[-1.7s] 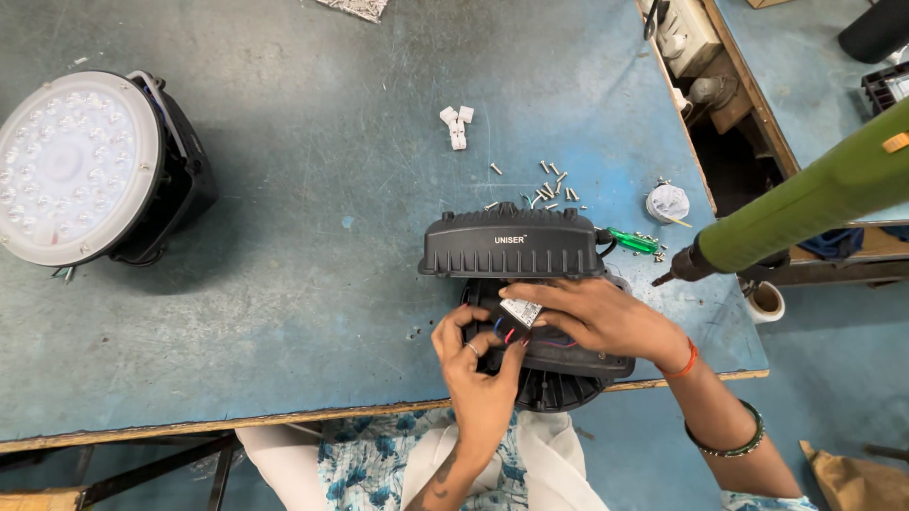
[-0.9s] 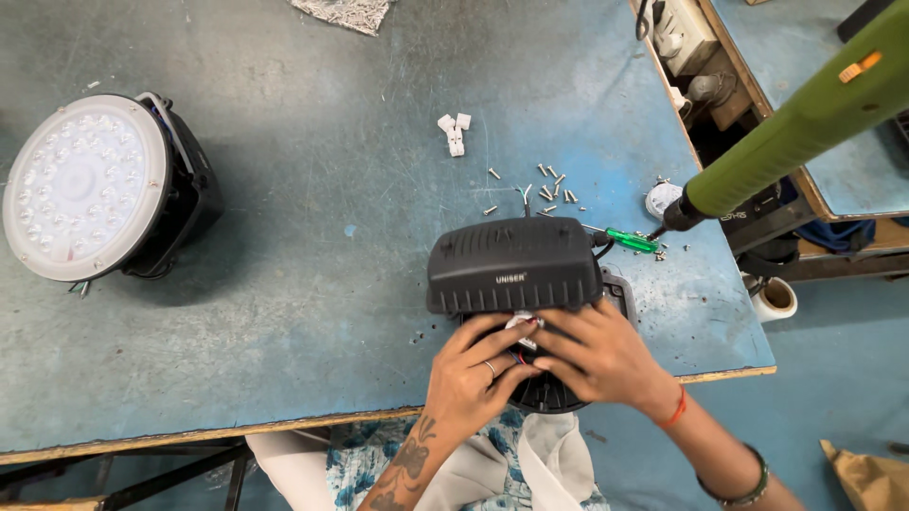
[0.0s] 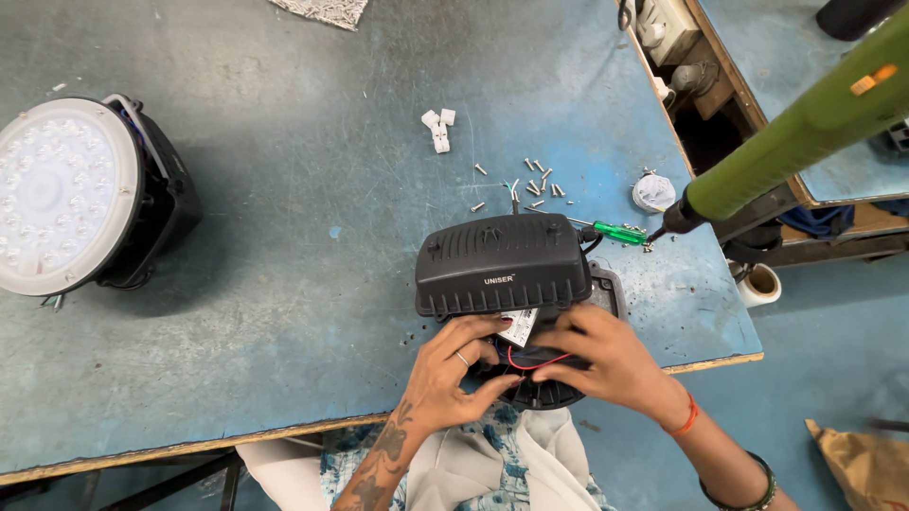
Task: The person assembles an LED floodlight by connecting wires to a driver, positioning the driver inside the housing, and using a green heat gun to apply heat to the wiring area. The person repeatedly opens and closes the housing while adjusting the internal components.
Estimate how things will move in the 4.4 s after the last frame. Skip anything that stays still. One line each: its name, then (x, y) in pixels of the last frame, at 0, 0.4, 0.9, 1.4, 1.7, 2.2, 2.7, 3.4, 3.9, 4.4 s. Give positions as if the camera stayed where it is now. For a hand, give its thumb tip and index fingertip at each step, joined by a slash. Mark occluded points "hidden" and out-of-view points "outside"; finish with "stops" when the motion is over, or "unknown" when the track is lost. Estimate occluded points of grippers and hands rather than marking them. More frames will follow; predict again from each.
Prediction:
black UNISER housing cover: (501, 265) (501, 265) (501, 265) (501, 265) (501, 265) (501, 265) (505, 257) (506, 258) (513, 242) (505, 239)
left hand: (515, 379)/(488, 365) (514, 385)/(505, 331) (512, 372)/(499, 323) (509, 345)/(508, 321) (502, 334)/(507, 316) (503, 355)/(508, 325) (505, 351)/(526, 329) (474, 324)/(515, 316) (481, 270)/(523, 218) (476, 272)/(483, 258)
right hand: (543, 379)/(544, 346) (541, 383)/(544, 358) (533, 327)/(539, 310) (520, 333)/(520, 314) (542, 356)/(530, 344) (536, 318)/(529, 314) (551, 312)/(536, 303) (546, 351)/(517, 324) (551, 334)/(497, 316) (546, 321)/(490, 305)

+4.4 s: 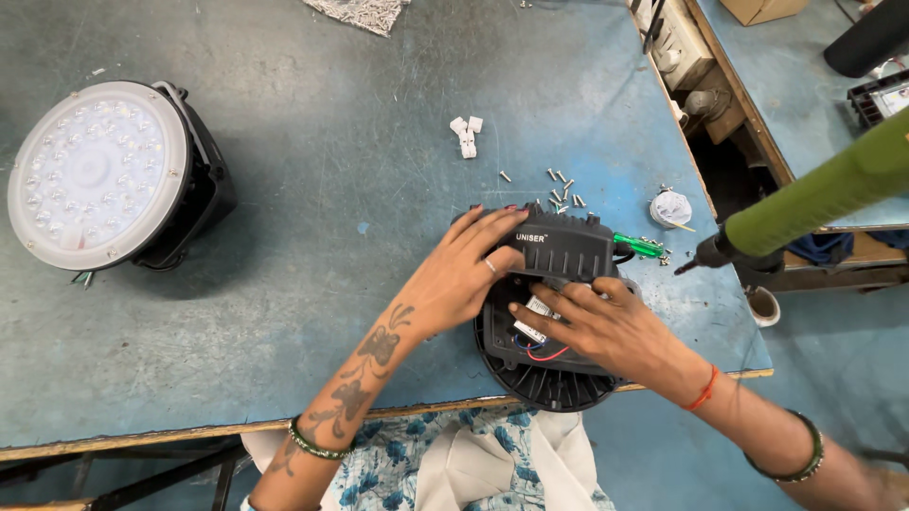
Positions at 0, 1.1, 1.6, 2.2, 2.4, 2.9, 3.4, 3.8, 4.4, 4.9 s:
black UNISER housing cover: (535, 243) (545, 231) (556, 239) (533, 244) (532, 235) (531, 237) (534, 244) (535, 256) stops
white LED driver with wires: (537, 318) (543, 316) (547, 308) (545, 309) (534, 303) (537, 298) (540, 302) (535, 320) (543, 318) (541, 315)
left hand: (506, 273)/(514, 259) (532, 220)/(587, 188) (546, 249)/(596, 203) (527, 328)/(546, 309) (531, 327)/(539, 307) (539, 320)/(540, 301) (547, 317)/(550, 287) (546, 322)/(578, 237) (548, 325)/(578, 235) (534, 317)/(580, 236)
right hand: (569, 324)/(517, 306) (566, 323)/(520, 305) (574, 324)/(529, 294) (554, 320)/(551, 291) (560, 323)/(550, 285) (559, 319)/(560, 304) (569, 313)/(579, 306) (577, 316)/(592, 316) (573, 327)/(582, 323) (579, 309)/(587, 306)

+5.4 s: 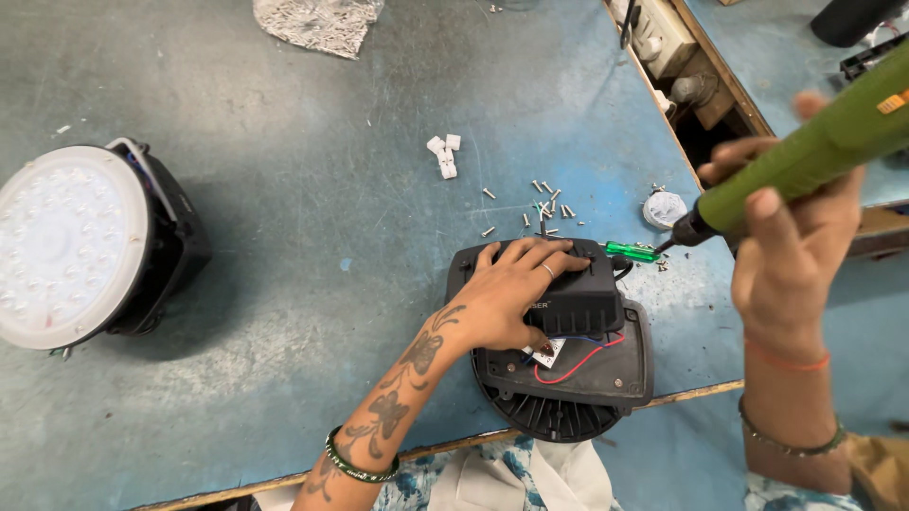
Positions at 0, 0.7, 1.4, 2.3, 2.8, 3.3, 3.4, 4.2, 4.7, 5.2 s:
black UNISER housing cover: (535, 287) (537, 289) (533, 289) (545, 258) (542, 264) (538, 270) (534, 275) (537, 288) (532, 296) (525, 292)
white LED driver with wires: (547, 351) (547, 351) (544, 349) (552, 325) (543, 340) stops
green electric screwdriver: (810, 153) (845, 350) (873, 270) (847, 144) (847, 144) (876, 265) (864, 292) (796, 297) (766, 346) (691, 342)
left hand: (538, 361)/(581, 263) (542, 359)/(583, 263) (471, 340)/(532, 275) (476, 286)/(529, 222) (472, 294)/(522, 231) (470, 304)/(518, 240) (464, 312)/(517, 248) (470, 346)/(539, 306) (492, 358)/(525, 327) (479, 372)/(479, 344)
right hand: (761, 202)/(797, 136) outside/(854, 278) (875, 299)/outside (597, 310)/(594, 299) (769, 193)/(885, 115) outside/(894, 215) outside/(887, 237) (882, 385)/(771, 264) (822, 424)/(739, 291) (733, 414)/(656, 284)

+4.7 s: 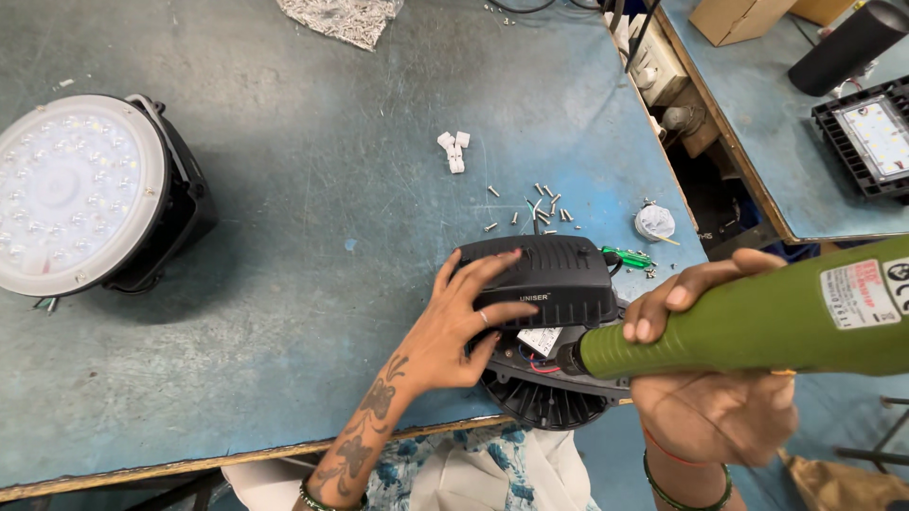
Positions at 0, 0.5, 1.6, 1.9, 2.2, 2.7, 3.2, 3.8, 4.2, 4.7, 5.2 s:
black UNISER housing cover: (534, 282) (527, 280) (525, 278) (524, 278) (524, 276) (528, 274) (536, 260) (536, 256) (534, 273) stops
green electric screwdriver: (753, 321) (687, 317) (667, 293) (662, 294) (683, 287) (748, 146) (748, 146) (748, 146) (748, 146) (748, 146) (839, 319)
left hand: (490, 340)/(526, 311) (477, 353)/(479, 326) (480, 362)/(492, 334) (480, 366)/(492, 334) (478, 363)/(490, 334) (457, 322)/(464, 282) (457, 292)/(468, 248) (455, 291)/(466, 251) (507, 323)/(495, 287) (517, 320)/(493, 278) (521, 323)/(492, 260)
right hand: (800, 381)/(731, 276) (723, 377)/(655, 271) (716, 356)/(635, 256) (697, 349)/(639, 259) (766, 343)/(681, 257) (592, 372)/(570, 350) (565, 337)/(522, 310) (562, 341)/(514, 316) (566, 346)/(524, 322) (795, 191)/(824, 142) outside/(877, 193)

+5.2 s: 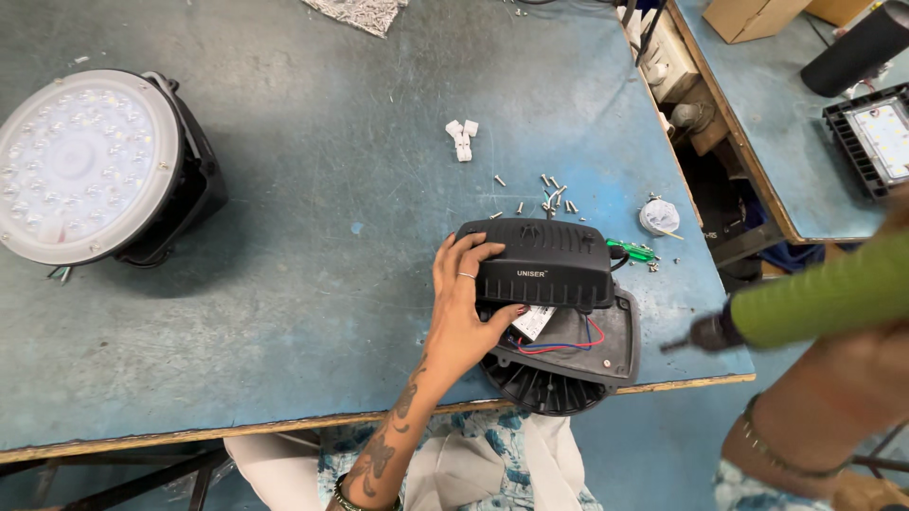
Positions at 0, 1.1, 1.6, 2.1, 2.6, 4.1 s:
black UNISER housing cover: (534, 264) (530, 263) (530, 261) (530, 258) (537, 259) (571, 215)
white LED driver with wires: (533, 321) (532, 320) (527, 316) (532, 315) (535, 314) (536, 295)
green electric screwdriver: (824, 301) (683, 308) (656, 296) (646, 295) (639, 295) outside
left hand: (521, 311)/(495, 248) (521, 312)/(498, 249) (521, 311)/(498, 248) (522, 310)/(499, 245) (524, 311)/(506, 249) (506, 233)/(547, 184)
right hand: outside/(870, 190) (731, 370)/(663, 280) (670, 353)/(622, 279) (657, 345)/(613, 280) (674, 360)/(606, 287) (653, 276)/(678, 252)

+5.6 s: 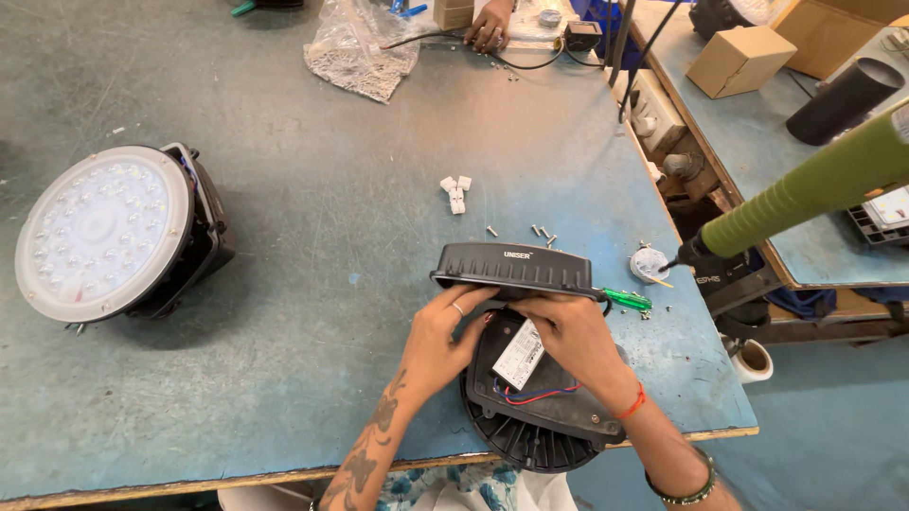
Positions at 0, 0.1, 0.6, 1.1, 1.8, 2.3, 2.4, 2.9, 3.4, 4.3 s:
black UNISER housing cover: (514, 270) (513, 268) (510, 272) (510, 279) (507, 289) (512, 286) (512, 285) (514, 283) (515, 276) (517, 274)
left hand: (485, 321)/(492, 292) (497, 320)/(501, 296) (491, 327)/(497, 317) (488, 324)/(493, 314) (485, 328)/(488, 316) (486, 331)/(492, 315) (486, 329)/(492, 313) (478, 323)/(491, 313) (490, 313)/(499, 301) (515, 312)/(519, 303)
right hand: (533, 314)/(516, 303) (532, 314)/(514, 305) (590, 315)/(578, 304) (610, 281)/(606, 271) (632, 311)/(628, 304) (628, 318)/(623, 310) (627, 317)/(622, 310) (622, 370)/(623, 356) (536, 315)/(529, 301) (529, 309)/(526, 297)

